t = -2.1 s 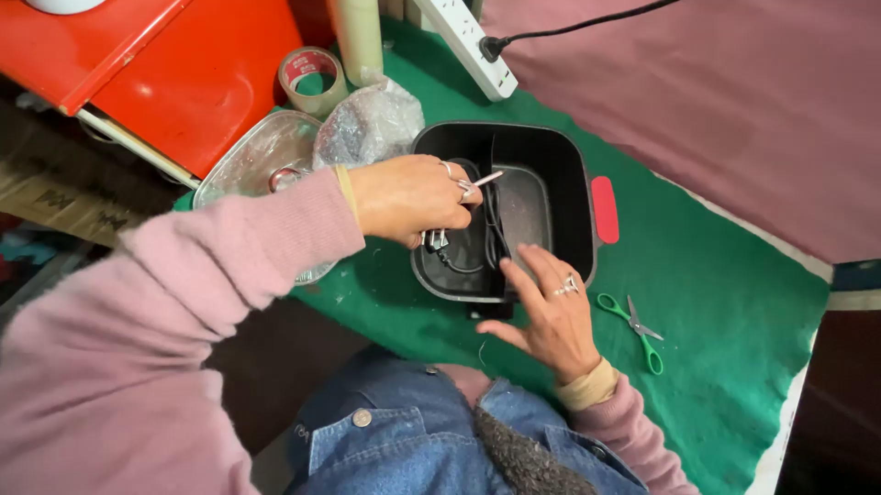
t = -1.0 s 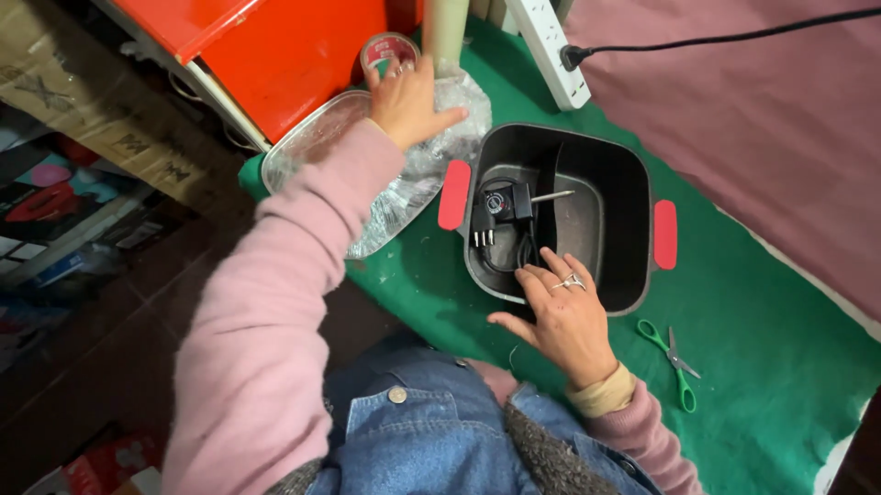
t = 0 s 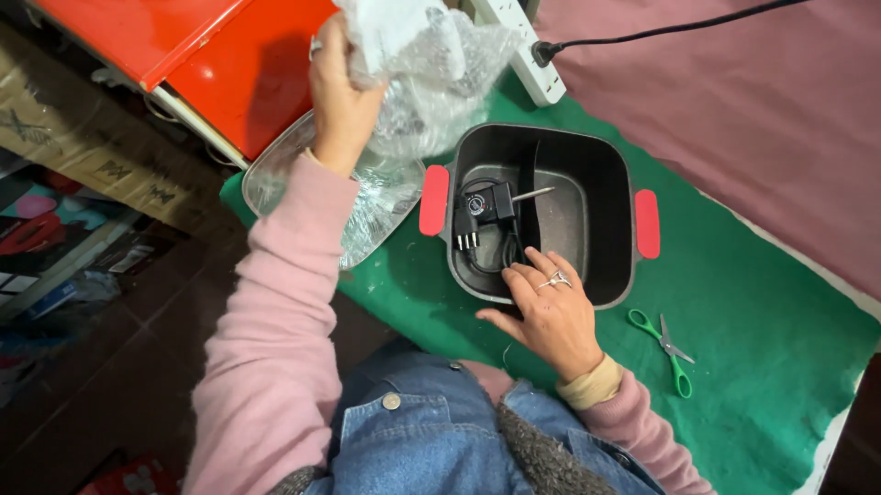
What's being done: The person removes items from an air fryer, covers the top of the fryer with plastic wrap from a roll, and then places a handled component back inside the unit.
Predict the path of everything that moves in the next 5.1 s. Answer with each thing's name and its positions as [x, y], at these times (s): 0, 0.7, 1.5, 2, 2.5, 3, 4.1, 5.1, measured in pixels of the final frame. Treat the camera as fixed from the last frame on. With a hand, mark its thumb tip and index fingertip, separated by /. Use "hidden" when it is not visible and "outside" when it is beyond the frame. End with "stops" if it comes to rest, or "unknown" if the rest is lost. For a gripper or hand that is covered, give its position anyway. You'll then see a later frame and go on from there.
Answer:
bubble wrap bundle: [424, 69] [400, 77] [556, 142] [546, 194] [574, 186] [553, 215] [572, 209] [562, 221]
left hand: [396, 64]/[365, 22] [376, 63]/[341, 35] [474, 100]/[428, 11] [503, 214]/[525, 151] [536, 136]/[509, 99] [555, 250]/[542, 224] [533, 224]/[543, 180] [556, 232]/[581, 216]
right hand: [482, 315]/[507, 272] [487, 317]/[512, 265] [600, 234]/[639, 197] [590, 208]/[596, 207] [655, 189]/[675, 183] [540, 291]/[576, 227] [594, 210]/[607, 171] [557, 268]/[574, 257]

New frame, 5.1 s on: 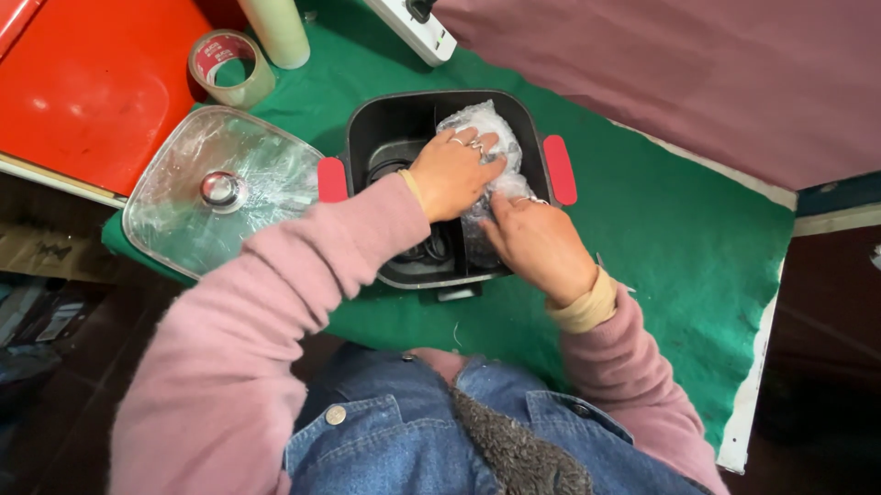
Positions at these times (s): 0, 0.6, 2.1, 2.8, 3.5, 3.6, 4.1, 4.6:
black divided electric pot with red handles: [447, 190] [447, 190] [447, 190] [447, 190] [447, 176] [451, 175] [456, 172] [456, 170]
bubble wrap bundle: [485, 172] [491, 192] [494, 169] stops
left hand: [480, 185]/[501, 162] [476, 190]/[501, 167] [347, 281]/[281, 185] [323, 258]/[295, 185] [379, 245]/[365, 195] [385, 236]/[382, 209] [394, 215]/[393, 199] [393, 210]/[393, 198]
right hand: [485, 224]/[499, 208] [521, 221]/[545, 151] [336, 231]/[303, 149] [411, 357]/[372, 273] [565, 258]/[583, 213] [543, 265]/[547, 225] [461, 351]/[473, 286] [475, 315]/[461, 303]

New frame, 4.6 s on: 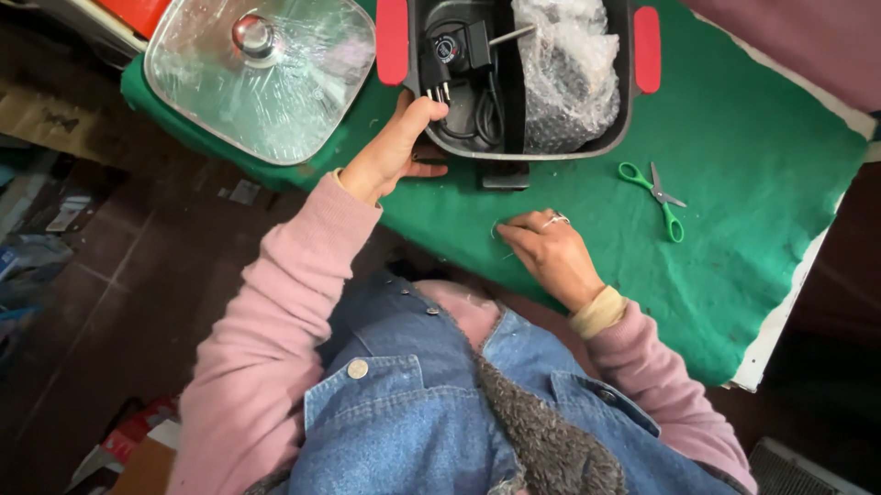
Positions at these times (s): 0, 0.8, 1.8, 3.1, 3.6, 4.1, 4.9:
black divided electric pot with red handles: [518, 66] [518, 48] [527, 76] [678, 29] [734, 64] [738, 67] [723, 57]
green-handled scissors: [657, 195] [657, 195] [785, 200] [785, 216] stops
roll of plastic wrap: outside outside outside outside outside outside [366, 56]
left hand: [439, 108]/[437, 94] [433, 112]/[428, 90] [437, 129]/[436, 98] [576, 46]/[584, 10] [622, 8]/outside outside [303, 56]/outside
right hand: [513, 244]/[500, 229] [610, 265]/[598, 246] [752, 225]/[765, 203] [727, 137]/[765, 86] [782, 158]/[804, 120] [839, 182]/[850, 129] [645, 222]/[636, 165]

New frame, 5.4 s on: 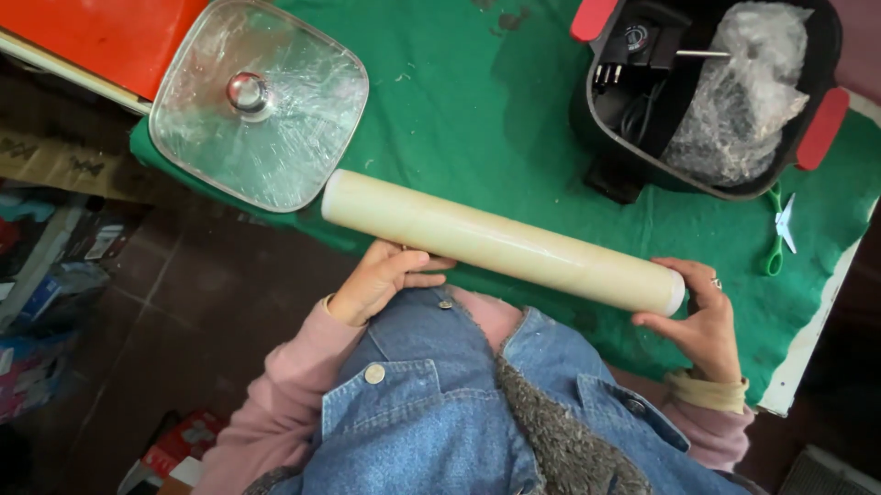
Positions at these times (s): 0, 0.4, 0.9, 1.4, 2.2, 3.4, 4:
left hand: [421, 253]/[434, 221] [393, 244]/[392, 226] [394, 206]/[396, 183] [382, 206]/[386, 188] [284, 78]/[247, 39] [195, 200]/[152, 196] [317, 207]/[314, 195]
right hand: [630, 319]/[656, 261] [622, 311]/[644, 256] [606, 281]/[646, 228] [484, 266]/[484, 203] [490, 263]/[494, 209] stops

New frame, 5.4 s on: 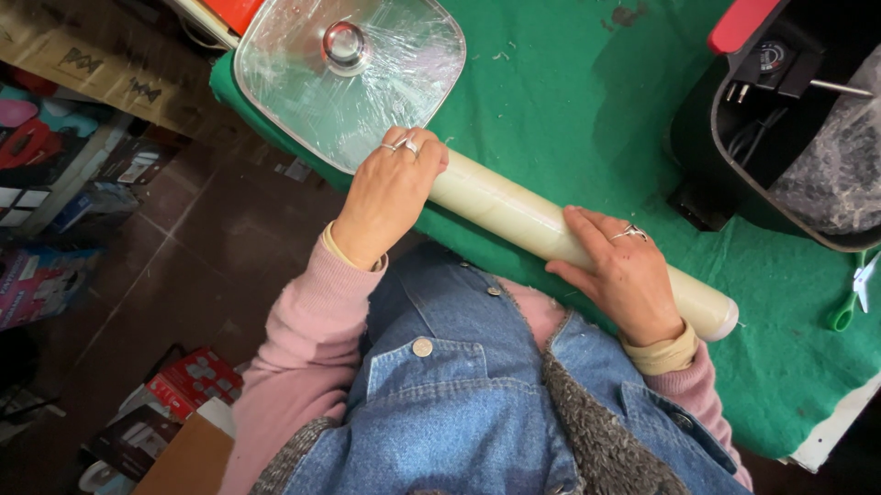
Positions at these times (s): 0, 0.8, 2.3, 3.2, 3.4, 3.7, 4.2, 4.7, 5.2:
roll of plastic wrap: [564, 237] [562, 232] [553, 217] [554, 220] [554, 220] [547, 221] [551, 211] stops
left hand: [432, 165]/[434, 162] [434, 168]/[432, 163] [455, 187]/[451, 182] [512, 206]/[515, 205] [511, 211]/[513, 210] [509, 214]/[508, 212] [502, 218]/[506, 215] [506, 222]/[510, 217] [507, 220]/[513, 218]
right hand: [552, 266]/[567, 210] [491, 201]/[493, 186] [555, 234]/[564, 199] [551, 224]/[555, 207] [578, 259]/[593, 192] [606, 275]/[627, 215] [575, 236]/[578, 208] [552, 235]/[548, 225] [568, 235]/[567, 227]

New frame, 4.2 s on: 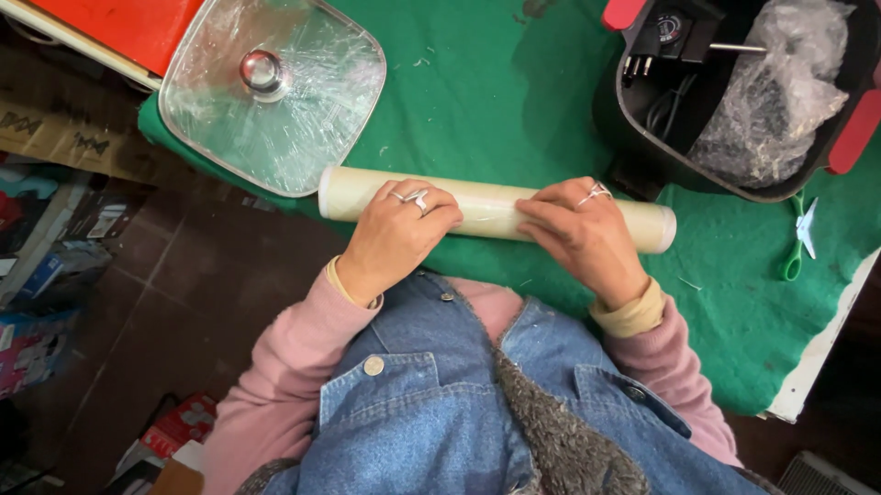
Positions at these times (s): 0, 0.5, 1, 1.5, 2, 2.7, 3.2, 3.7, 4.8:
left hand: [449, 224]/[452, 221] [452, 228]/[455, 222] [455, 225]/[460, 222] [467, 228]/[474, 221] [468, 227]/[471, 225] [482, 235]/[478, 233] [487, 235]/[492, 225] [501, 236]/[501, 232] [502, 233]/[496, 230]
right hand: [525, 232]/[521, 204] [503, 233]/[496, 224] [518, 231]/[515, 224] [525, 237]/[521, 226] [587, 256]/[595, 203] [535, 241]/[535, 221] [541, 249]/[538, 234] [562, 252]/[554, 238] [614, 264]/[613, 255]

